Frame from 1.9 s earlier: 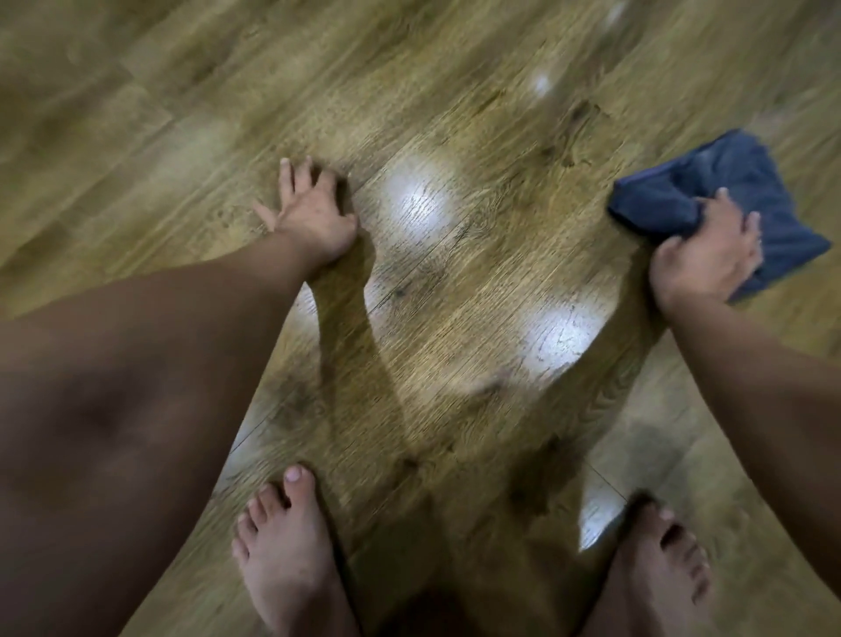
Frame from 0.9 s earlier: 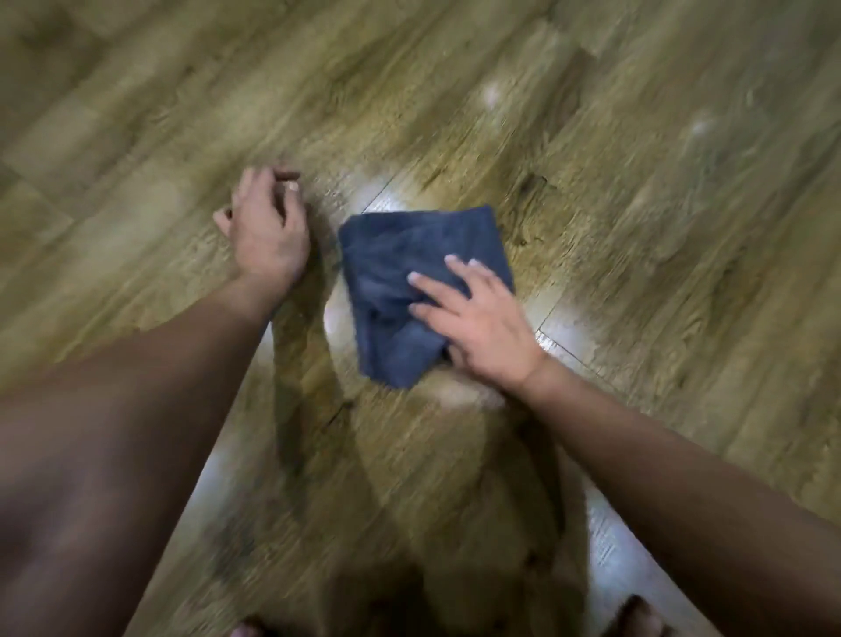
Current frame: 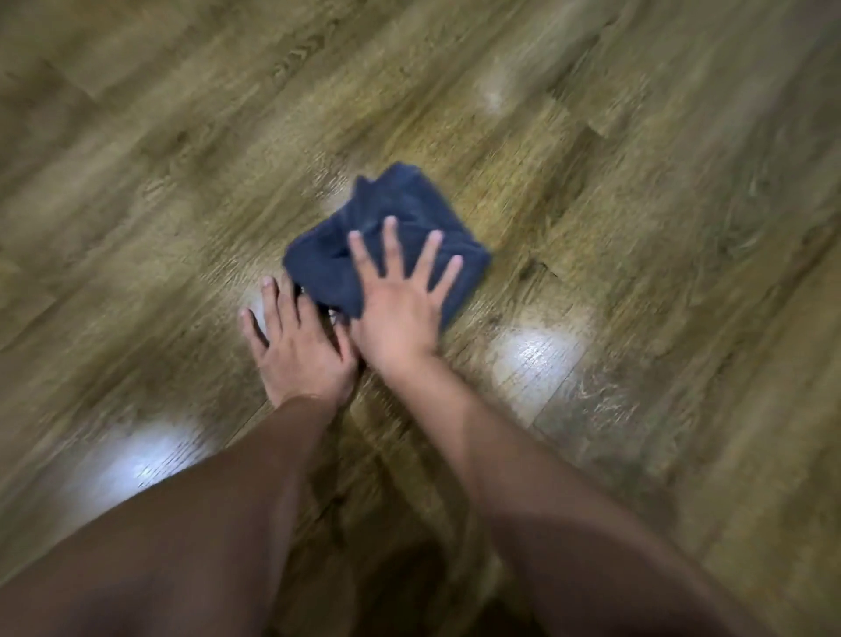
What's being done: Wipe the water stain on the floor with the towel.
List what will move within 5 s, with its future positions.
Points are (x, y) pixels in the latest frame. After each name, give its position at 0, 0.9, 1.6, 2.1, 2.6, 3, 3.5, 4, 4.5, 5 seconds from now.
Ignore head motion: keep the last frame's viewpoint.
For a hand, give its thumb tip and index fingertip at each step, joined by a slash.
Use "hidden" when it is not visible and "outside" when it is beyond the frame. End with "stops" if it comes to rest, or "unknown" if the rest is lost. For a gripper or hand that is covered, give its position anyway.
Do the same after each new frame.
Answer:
dark blue-grey towel: (390, 247) (589, 205) (548, 208) (473, 262) (379, 500) (327, 396) (258, 272) (353, 492) (270, 404) (150, 345)
left hand: (334, 322)/(303, 290) (337, 313)/(303, 284) (339, 313)/(302, 285) (339, 315)/(308, 283) (258, 325)/(223, 288) (195, 342)/(163, 310) (186, 350)/(158, 310) (192, 353)/(159, 310) (89, 409)/outside (49, 409)/outside
right hand: (347, 309)/(360, 229) (556, 261)/(578, 199) (534, 255)/(551, 194) (452, 329)/(459, 260) (391, 597)/(356, 514) (326, 469)/(302, 394) (269, 344)/(235, 278) (361, 584)/(332, 506) (266, 480)/(247, 406) (175, 431)/(128, 362)

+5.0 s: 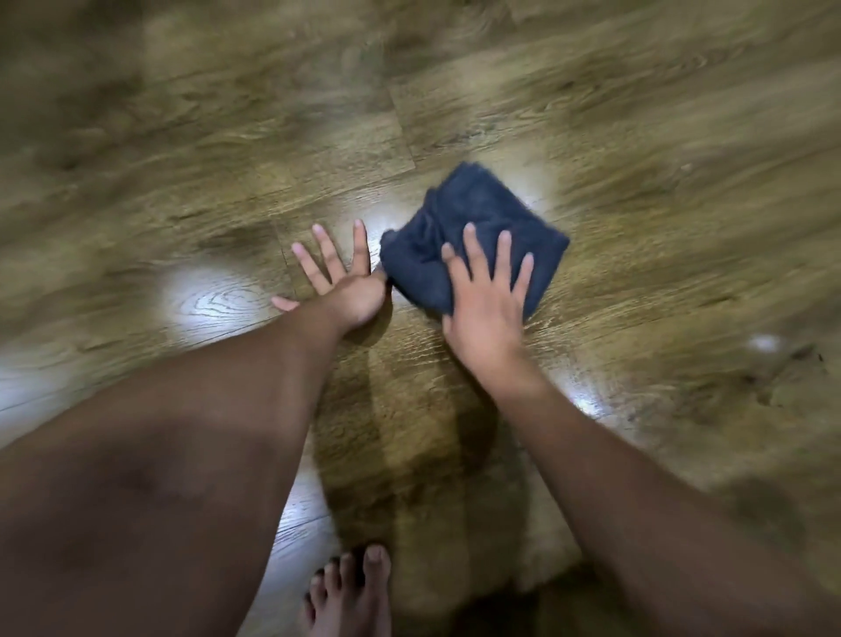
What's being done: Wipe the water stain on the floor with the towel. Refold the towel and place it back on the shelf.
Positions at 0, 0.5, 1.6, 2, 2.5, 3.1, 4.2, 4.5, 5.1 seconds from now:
dark blue-grey towel: (473, 243) (453, 384) (753, 327) (770, 421) (527, 506) outside (634, 483) outside hidden
left hand: (389, 251)/(363, 217) (393, 243)/(363, 218) (498, 233)/(471, 217) (572, 289)/(549, 268) (682, 346)/(647, 307) (736, 422)/(704, 377) outside outside unknown
right hand: (445, 316)/(450, 246) (451, 452)/(435, 386) (717, 379)/(751, 323) (693, 438)/(750, 406) (543, 560)/(523, 511) outside (654, 489)/(622, 472) outside unknown

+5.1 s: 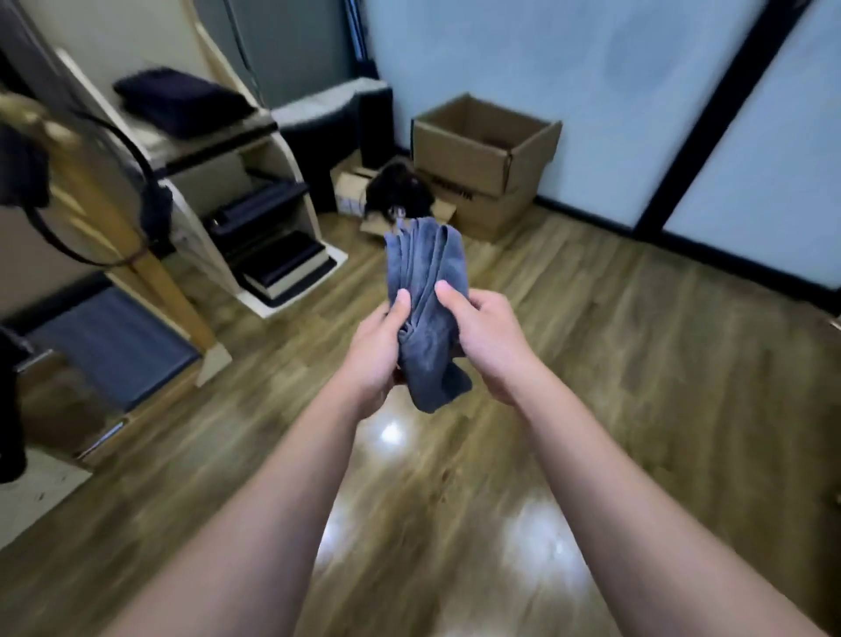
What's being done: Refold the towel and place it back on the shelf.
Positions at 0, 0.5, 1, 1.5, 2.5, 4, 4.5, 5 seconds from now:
dark blue-grey towel: (427, 309) outside outside outside outside hidden hidden outside
left hand: (409, 290)/(429, 297) outside outside unknown
right hand: (435, 284)/(428, 316) outside outside unknown

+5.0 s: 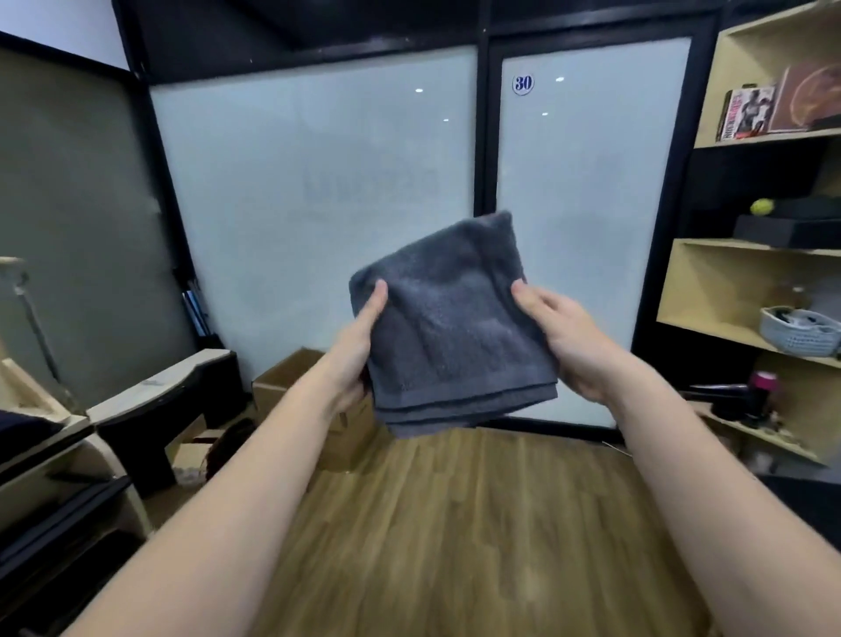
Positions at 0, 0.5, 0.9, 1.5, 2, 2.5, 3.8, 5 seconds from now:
dark blue-grey towel: (453, 326) (569, 309) (594, 308) (643, 284) (678, 268) (674, 262) (724, 320) (725, 328)
left hand: (397, 284)/(412, 308) (525, 263)/(521, 278) (553, 275)/(561, 284) (614, 267)/(616, 262) (652, 254)/(652, 250) (651, 251)/(655, 246) (720, 304)/(721, 305) (727, 326)/(729, 322)
right hand: (507, 282)/(493, 303) (622, 271)/(616, 289) (639, 277)/(630, 295) (684, 265)/(675, 275) (713, 252)/(706, 262) (702, 250)/(697, 253) (739, 325)/(743, 323) (744, 331)/(763, 332)

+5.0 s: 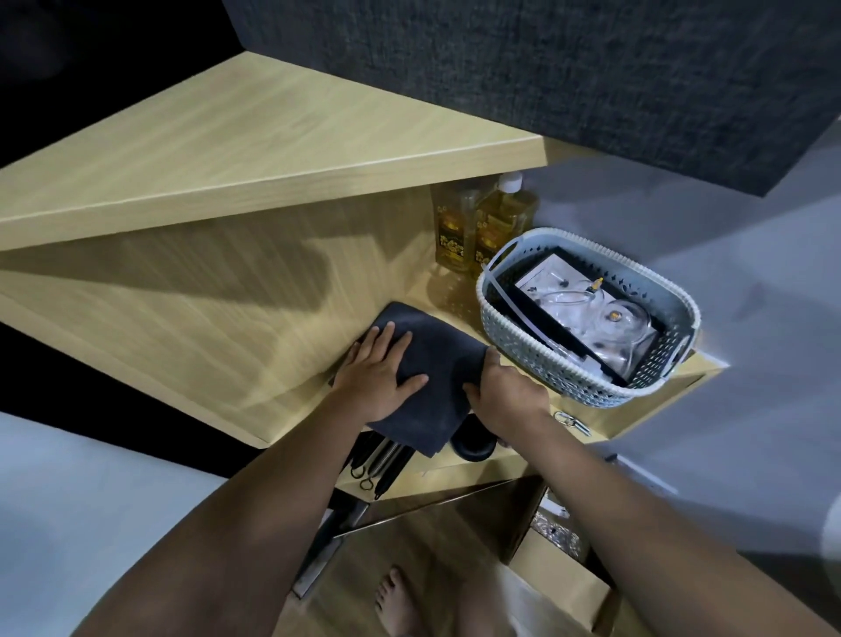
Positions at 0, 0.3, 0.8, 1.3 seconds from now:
right hand: (470, 378)/(494, 342) (460, 365)/(474, 340) (455, 377)/(468, 338) (421, 432)/(440, 361)

